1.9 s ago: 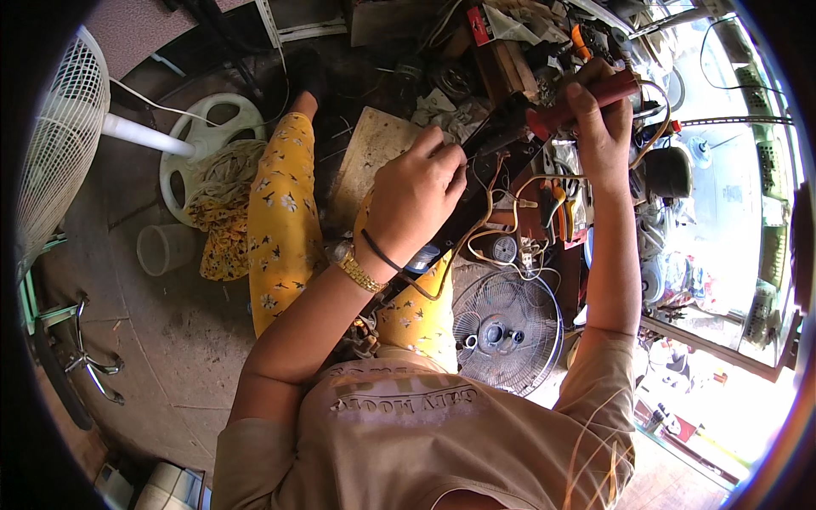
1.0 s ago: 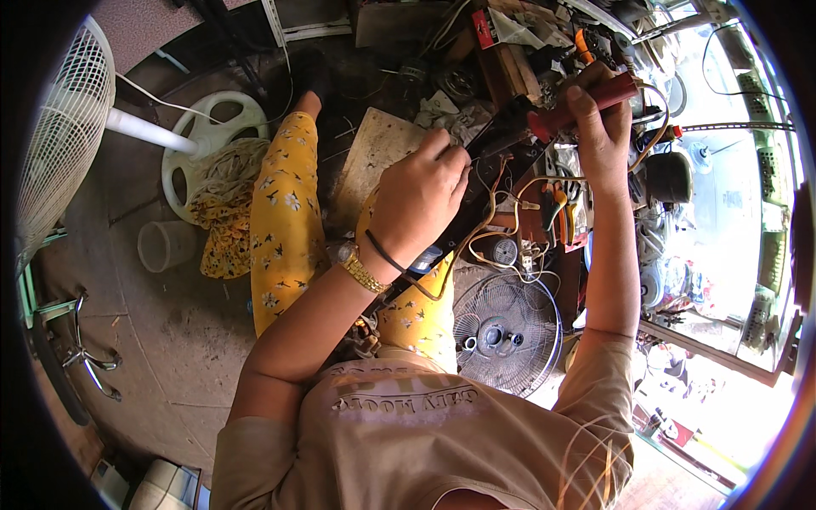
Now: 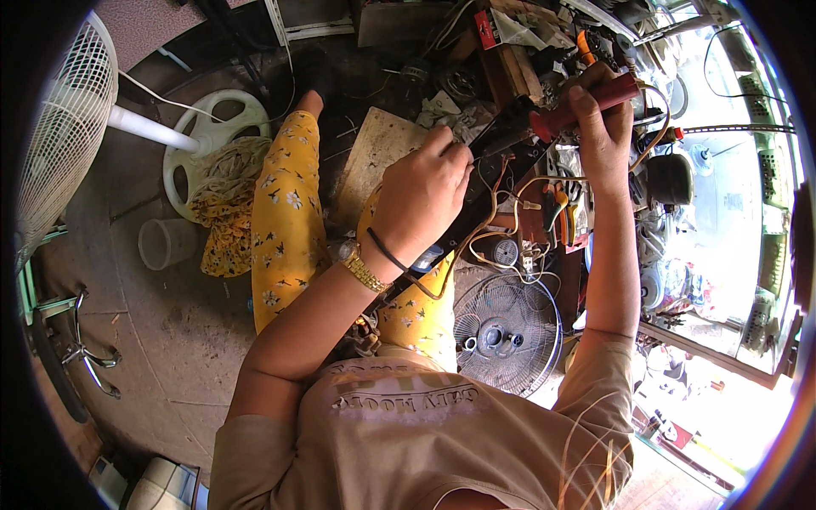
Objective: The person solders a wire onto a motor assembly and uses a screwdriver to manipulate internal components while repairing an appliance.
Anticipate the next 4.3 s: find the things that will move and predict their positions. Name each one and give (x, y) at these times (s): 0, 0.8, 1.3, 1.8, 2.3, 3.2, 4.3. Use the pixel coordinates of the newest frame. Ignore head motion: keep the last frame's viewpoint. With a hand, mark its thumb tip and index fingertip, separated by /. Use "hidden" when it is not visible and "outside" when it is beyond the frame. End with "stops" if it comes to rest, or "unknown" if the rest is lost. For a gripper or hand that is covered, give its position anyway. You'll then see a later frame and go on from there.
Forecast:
red-handled soldering iron: (562, 115) (561, 115) (560, 116) (559, 114) (558, 114) (558, 105) (544, 105)
left hand: (465, 168)/(461, 166) (465, 166)/(462, 163) (467, 164)/(464, 161) (474, 187)/(485, 173) (465, 184)/(476, 176) (462, 182)/(472, 172) (464, 181)/(470, 172)
right hand: (570, 89)/(570, 93) (569, 88)/(570, 94) (567, 88)/(572, 93) (566, 87)/(572, 91) (564, 88)/(567, 93) (563, 77)/(565, 81) (548, 77)/(552, 80)

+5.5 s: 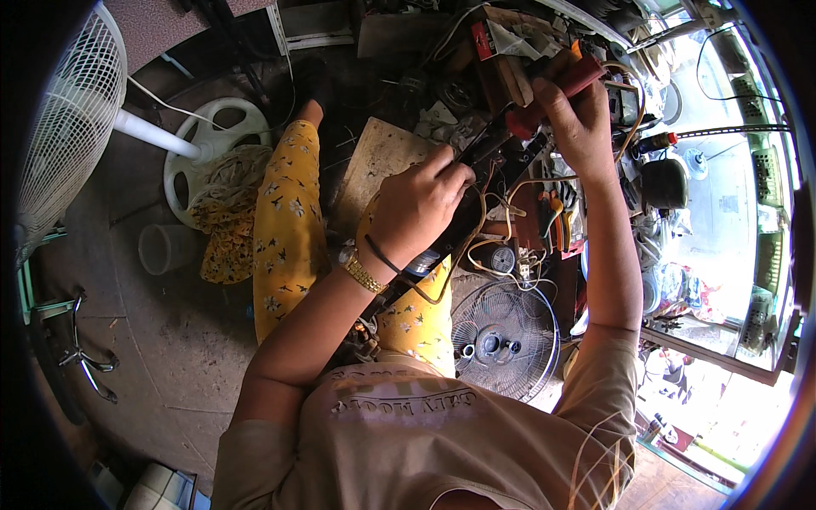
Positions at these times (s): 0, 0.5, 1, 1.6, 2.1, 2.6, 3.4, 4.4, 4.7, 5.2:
red-handled soldering iron: (533, 111) (532, 112) (536, 113) (533, 111) (533, 109) (532, 110) (642, 194) (649, 268) (647, 268) (639, 268)
left hand: (462, 187)/(464, 180) (463, 186)/(463, 178) (464, 185)/(463, 177) (462, 183)/(463, 179) (463, 183)/(463, 178) (462, 182)/(462, 179) (462, 182)/(463, 178) (459, 181)/(457, 168) (467, 183)/(465, 172) (477, 166)/(465, 154)
right hand: (533, 82)/(539, 83) (534, 83)/(538, 83) (540, 85)/(544, 86) (536, 84)/(540, 84) (537, 82)/(540, 81) (535, 82)/(538, 81) (672, 193)/(653, 195) (665, 295)/(652, 262) (659, 297)/(652, 272) (649, 298)/(647, 272)

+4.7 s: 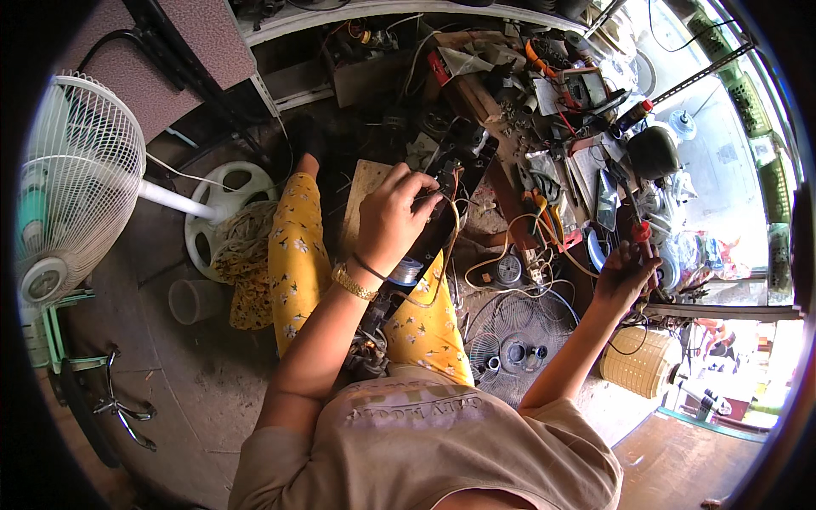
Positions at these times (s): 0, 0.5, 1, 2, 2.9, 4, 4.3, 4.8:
red-handled soldering iron: (641, 237) (633, 240) (630, 241) (589, 205) (580, 205) (538, 246) (604, 205) (625, 199)
yellow and blue bent-nose pliers: (542, 204) (542, 204) (542, 204) (542, 204) (542, 204) (382, 241) (397, 256) (394, 231)
left hand: (435, 197)/(430, 188) (444, 181)/(430, 173) (395, 214)/(396, 201) (420, 181)/(418, 178) (462, 284)/(464, 267) (402, 289)/(403, 265) (392, 284)/(411, 265) (399, 253)/(404, 244)
right hand: (660, 262)/(648, 240) (650, 267)/(643, 242) (626, 268)/(631, 250) (572, 211)/(581, 201) (566, 213)/(574, 206) (494, 280)/(545, 270) (599, 249)/(610, 222) (617, 253)/(633, 220)

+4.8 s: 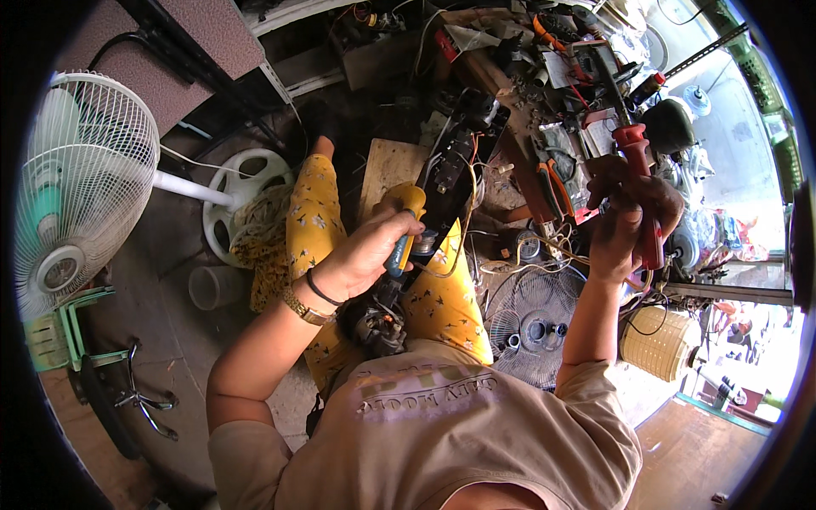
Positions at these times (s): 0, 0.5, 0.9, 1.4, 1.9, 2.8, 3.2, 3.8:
red-handled soldering iron: (635, 157) (631, 159) (616, 160) (549, 146) (472, 110) (460, 110) (447, 101) (459, 108)
yellow and blue bent-nose pliers: (411, 207) (418, 200) (432, 198) (438, 193) (455, 183) stops
left hand: (413, 222)/(419, 214) (424, 213)/(427, 212) (439, 213)/(440, 210) (437, 212)/(439, 210) (440, 202)/(444, 200) (442, 201)/(445, 202) (443, 201)/(445, 198) (437, 203)/(433, 205)
right hand: (630, 211)/(645, 180) (624, 217)/(638, 183) (604, 218)/(621, 184) (560, 141)/(551, 135) (469, 101)/(465, 105) (453, 103)/(456, 105) (432, 96)/(441, 95) (450, 110)/(453, 101)

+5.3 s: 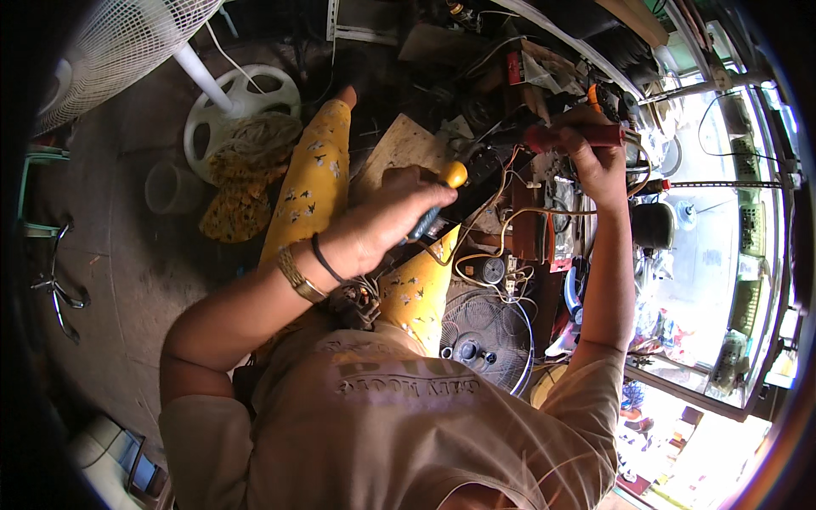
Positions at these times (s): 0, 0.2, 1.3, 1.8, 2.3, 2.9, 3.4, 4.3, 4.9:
red-handled soldering iron: (557, 138) (569, 142) (575, 148) (570, 147) (555, 146) (539, 143) (536, 142) (539, 147) (563, 167)
yellow and blue bent-nose pliers: (453, 176) (441, 164) (460, 177) (467, 181) (459, 178) (456, 175) (457, 172) (452, 187) (314, 121)
left hand: (453, 189)/(449, 194) (451, 182)/(447, 192) (460, 190)/(460, 204) (474, 198)/(471, 214) (462, 191)/(466, 197) (458, 186)/(462, 196) (460, 190)/(460, 197) (434, 189)/(456, 201) (312, 144)/(326, 137)
right hand: (563, 131)/(557, 126) (574, 136)/(568, 131) (582, 142)/(577, 136) (577, 143)/(574, 137) (557, 146)/(555, 139) (537, 142)/(537, 138) (534, 140)/(533, 138) (539, 146)/(536, 141) (571, 173)/(566, 164)

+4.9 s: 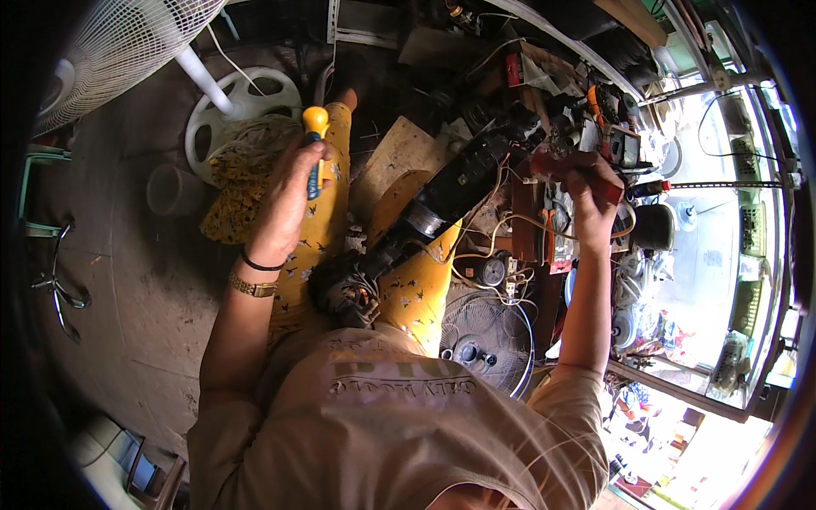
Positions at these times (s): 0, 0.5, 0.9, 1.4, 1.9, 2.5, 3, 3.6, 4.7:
red-handled soldering iron: (561, 170) (548, 175) (542, 173) (558, 158) (542, 178) (537, 174) (556, 176) (686, 269) (586, 293)
yellow and blue bent-nose pliers: (315, 124) (328, 139) (349, 150) (342, 160) (361, 170) (365, 173) (351, 174) (419, 206) (563, 221)
left hand: (313, 147)/(326, 140) (333, 168)/(331, 161) (357, 181)/(351, 160) (349, 186)/(346, 170) (367, 199)/(365, 183) (369, 204)/(364, 186) (356, 204)/(356, 189) (404, 259)/(415, 241) (566, 259)/(578, 232)
right hand: (569, 175)/(564, 167) (553, 177)/(547, 169) (548, 173)/(539, 166) (567, 160)/(562, 151) (545, 175)/(540, 166) (543, 171)/(536, 165) (568, 173)/(562, 166) (673, 276)/(684, 265) (582, 288)/(589, 300)

